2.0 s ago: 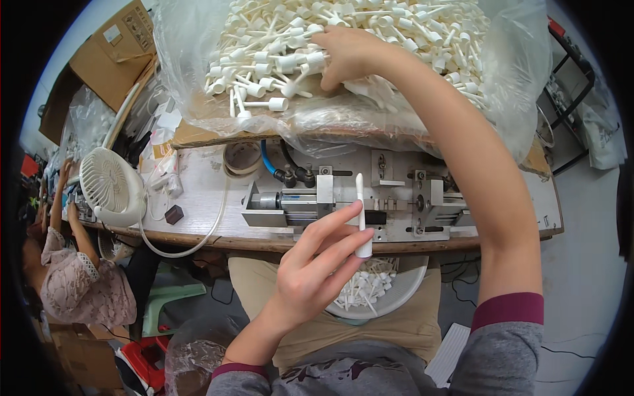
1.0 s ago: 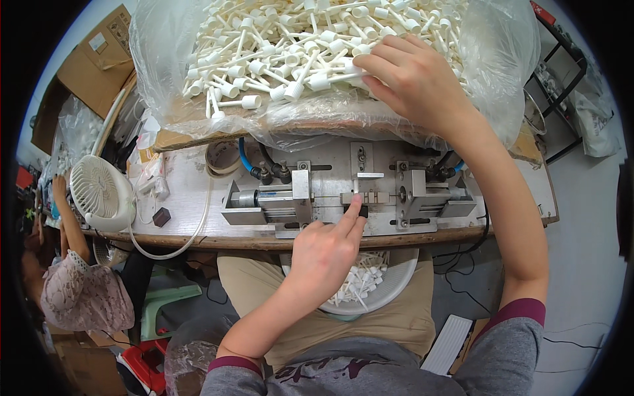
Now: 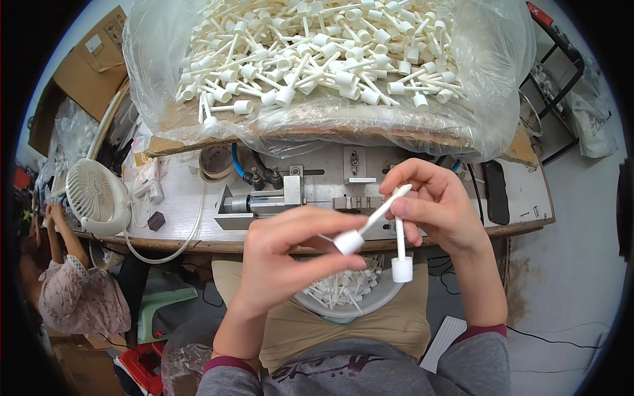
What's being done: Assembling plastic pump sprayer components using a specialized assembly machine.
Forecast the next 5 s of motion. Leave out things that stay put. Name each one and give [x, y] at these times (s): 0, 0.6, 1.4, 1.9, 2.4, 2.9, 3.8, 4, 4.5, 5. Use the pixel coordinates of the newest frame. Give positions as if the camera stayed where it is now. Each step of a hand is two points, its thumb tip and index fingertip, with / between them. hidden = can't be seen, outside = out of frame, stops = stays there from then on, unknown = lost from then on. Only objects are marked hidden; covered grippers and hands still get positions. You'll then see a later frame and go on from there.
white plastic cap with stem: [367, 225] [350, 201] hidden hidden hidden hidden hidden hidden hidden hidden
white plastic cap with stem: [401, 247] [408, 227] [355, 222] [350, 202] [348, 230] hidden hidden hidden hidden hidden
white plastic cap with stem: hidden hidden hidden [404, 64] [372, 220] [351, 214] [352, 204] [348, 219] hidden hidden
white plastic cap with stem: hidden hidden [297, 83] [297, 83] [297, 83] [293, 91] [325, 177] [334, 219] [349, 203] [346, 223]
left hand: [354, 263]/[357, 218] [350, 247]/[352, 229] [346, 256]/[355, 233] [347, 244]/[351, 229] [293, 132]/[298, 105] [299, 105]/[295, 84] [321, 215]/[326, 181] [333, 252]/[339, 224] [349, 245]/[353, 228] [306, 175]/[309, 155]
right hand: [395, 204]/[380, 187] [431, 192]/[427, 192] [385, 85]/[387, 70] [408, 84]/[404, 66] [373, 245]/[377, 227] [353, 249]/[351, 235] [354, 245]/[351, 222] [368, 160]/[370, 131] [353, 91]/[353, 76] [382, 127]/[384, 112]

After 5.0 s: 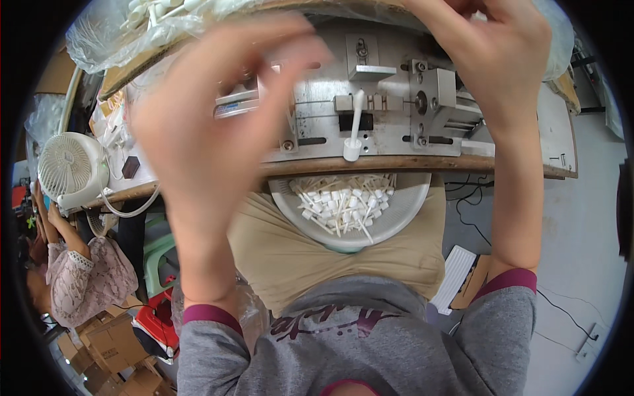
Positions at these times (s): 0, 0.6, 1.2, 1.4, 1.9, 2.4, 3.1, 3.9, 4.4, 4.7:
white plastic cap with stem: [478, 17] [358, 110] hidden hidden hidden hidden hidden hidden hidden hidden
white plastic cap with stem: hidden hidden [344, 104] [363, 118] [351, 107] hidden hidden hidden hidden hidden
white plastic cap with stem: hidden hidden hidden hidden [418, 17] [353, 104] hidden hidden hidden hidden
white plastic cap with stem: hidden hidden hidden hidden hidden hidden [365, 97] [359, 111] hidden hidden
white plastic cap with stem: hidden hidden hidden hidden hidden hidden hidden [411, 86] [358, 124] [356, 104]
left hand: [285, 60]/[288, 30] outside [337, 161]/[349, 109] [351, 174]/[361, 147] [353, 165]/[359, 138] outside [356, 148]/[362, 110] [372, 174]/[377, 132] [352, 171]/[360, 144] [353, 164]/[359, 137]
right hand: outside [369, 163]/[365, 142] [382, 66]/[380, 30] outside [412, 67]/[420, 27] [356, 163]/[363, 150] outside [419, 107]/[404, 61] [392, 158]/[407, 99] [400, 170]/[428, 112]

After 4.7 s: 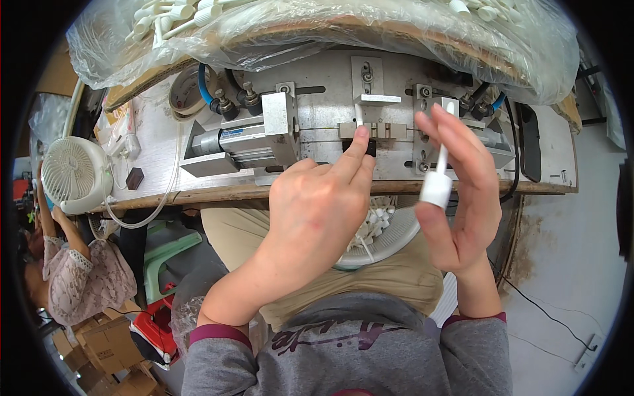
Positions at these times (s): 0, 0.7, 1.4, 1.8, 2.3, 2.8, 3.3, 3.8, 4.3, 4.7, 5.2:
white plastic cap with stem: [442, 163] [361, 142] hidden hidden hidden hidden hidden hidden hidden hidden hidden
white plastic cap with stem: hidden outside [350, 121] [358, 129] [362, 151] hidden hidden hidden hidden hidden hidden
white plastic cap with stem: hidden hidden hidden hidden [401, 145] [365, 135] [359, 165] hidden hidden hidden hidden
white plastic cap with stem: hidden hidden hidden hidden hidden hidden [309, 57] [362, 135] [360, 129] [360, 199] hidden
white plastic cap with stem: hidden hidden hidden hidden hidden hidden hidden hidden hidden [392, 116] [374, 141]
white plastic cap with stem: hidden hidden hidden hidden hidden hidden hidden hidden hidden [433, 40] [440, 123]
white plastic cap with stem: hidden hidden hidden hidden hidden hidden hidden hidden hidden [424, 122] [491, 149]
white plastic cap with stem: hidden hidden hidden hidden hidden hidden hidden hidden hidden [461, 172] [514, 179]
left hand: [355, 187]/[362, 162] outside [352, 169]/[354, 129] [356, 184]/[362, 163] [342, 138]/[349, 109] outside [323, 108]/[322, 62] [353, 192]/[360, 169] [358, 187]/[364, 163] [363, 163]/[358, 83] [358, 200]/[371, 170]
right hand: [400, 199]/[429, 144] [377, 187]/[374, 176] [382, 18]/outside outside [403, 181]/[409, 160] [378, 185]/[377, 177] [367, 17]/[377, 5] outside outside [422, 93]/[411, 53] [443, 133]/[447, 113]

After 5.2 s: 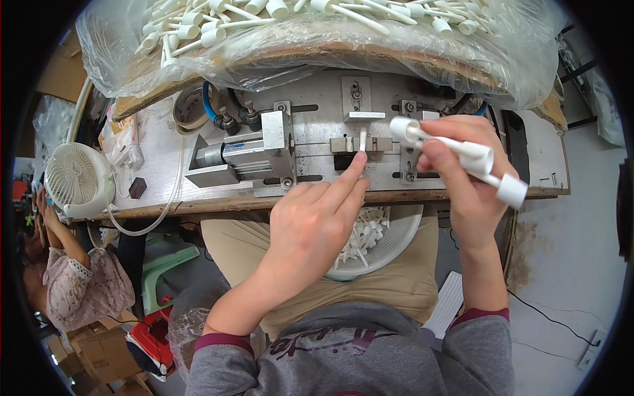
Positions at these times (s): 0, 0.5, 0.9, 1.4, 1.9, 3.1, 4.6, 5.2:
white plastic cap with stem: [363, 154] [348, 157] [351, 145] [352, 176] hidden hidden hidden hidden
white plastic cap with stem: [420, 136] [428, 156] [422, 173] [378, 196] [349, 147] hidden hidden hidden
white plastic cap with stem: [468, 155] [464, 161] [456, 172] [438, 176] [444, 184] [349, 152] hidden hidden
white plastic cap with stem: [491, 181] [493, 173] [488, 176] [472, 175] [478, 214] [483, 227] [350, 170] hidden
white plastic cap with stem: hidden hidden hidden hidden hidden hidden [323, 70] [347, 145]
left hand: [349, 210]/[361, 181] [343, 209]/[350, 187] [341, 198]/[352, 175] [358, 233]/[372, 205] [346, 200]/[353, 176] [347, 202]/[354, 177] [332, 107]/[324, 57] [343, 199]/[349, 177]
right hand: [422, 144]/[426, 126] [440, 151]/[434, 145] [431, 160]/[423, 155] [418, 171]/[405, 164] [418, 181]/[420, 155] [426, 194]/[430, 167] [352, 193]/[357, 176] [381, 8]/outside

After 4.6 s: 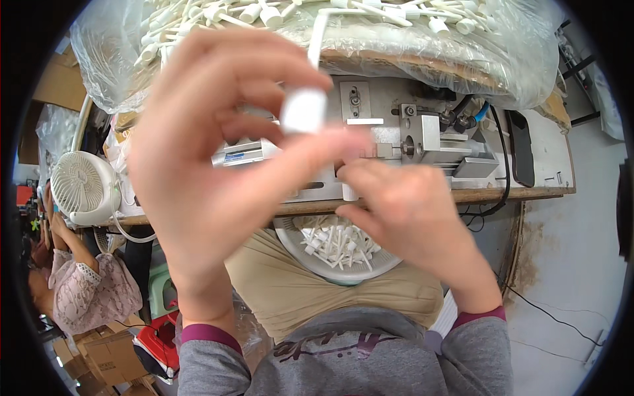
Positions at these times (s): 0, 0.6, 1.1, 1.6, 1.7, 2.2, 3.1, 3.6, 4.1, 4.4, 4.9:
white plastic cap with stem: [310, 81] [346, 152] [353, 173] hidden hidden hidden hidden hidden hidden hidden hidden
white plastic cap with stem: hidden hidden [409, 19] [391, 201] [388, 208] [346, 152] [316, 181] hidden hidden hidden hidden
white plastic cap with stem: hidden hidden hidden hidden hidden [423, 205] [350, 161] [345, 185] hidden hidden hidden
white plastic cap with stem: hidden hidden hidden [426, 200] [422, 214] [457, 193] [456, 185] [400, 180] [348, 158] [349, 159] hidden
white plastic cap with stem: hidden hidden hidden hidden hidden hidden hidden hidden [284, 11] [327, 34] [354, 157]
left hand: [323, 118]/[311, 67] [344, 207]/[349, 185] [348, 172]/[344, 122] [369, 218]/[360, 171] [367, 226]/[359, 180] [346, 207]/[351, 185] [347, 210]/[354, 186] [345, 191]/[347, 155] [294, 17]/[270, 5] [332, 91]/[327, 39] [351, 209]/[353, 190]
right hand: [352, 202]/[356, 184] [374, 8]/outside [450, 9]/outside [378, 207]/[382, 176] [376, 215]/[384, 192] [436, 190]/[431, 184] [499, 191]/[428, 150] [392, 219]/[402, 189] [361, 200]/[361, 194] [359, 211]/[361, 192] outside

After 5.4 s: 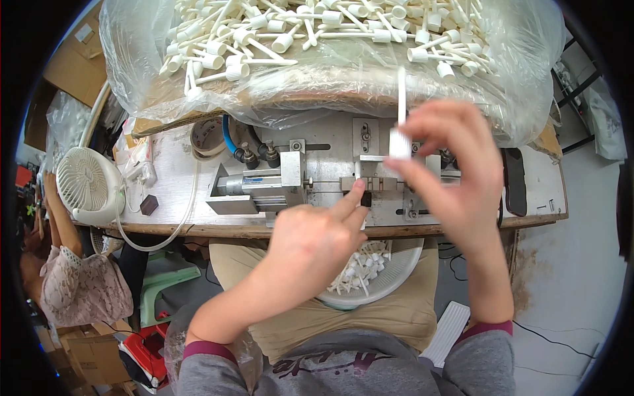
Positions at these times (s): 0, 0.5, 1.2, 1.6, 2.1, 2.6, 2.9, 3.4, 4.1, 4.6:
white plastic cap with stem: [401, 123] [355, 184] hidden hidden hidden hidden hidden hidden hidden hidden
white plastic cap with stem: [365, 36] [384, 57] [361, 198] [361, 183] [356, 219] hidden hidden hidden hidden hidden
white plastic cap with stem: [432, 55] [432, 55] [432, 55] [417, 66] [383, 205] [357, 183] [361, 202] hidden hidden hidden
white plastic cap with stem: hidden hidden hidden hidden hidden [317, 51] [345, 148] [363, 181] hidden hidden
white plastic cap with stem: hidden hidden hidden hidden hidden hidden hidden [383, 52] [367, 235] hidden
left hand: [357, 235]/[363, 210] [384, 53]/[355, 41] [356, 240]/[364, 215] [359, 232]/[363, 212] [320, 89]/[319, 57] [326, 63]/[315, 48] [338, 190]/[348, 155] [357, 232]/[364, 212] [351, 231]/[352, 244] [350, 232]/[330, 261]
right hand: [397, 159]/[409, 130] [358, 233]/[361, 217] [437, 78]/[450, 65] [399, 66]/[420, 70] [386, 234]/[387, 217] [366, 230]/[367, 224] [394, 129]/[402, 116] [394, 55]/[399, 50] [374, 261]/[387, 238] [364, 274]/[369, 256]

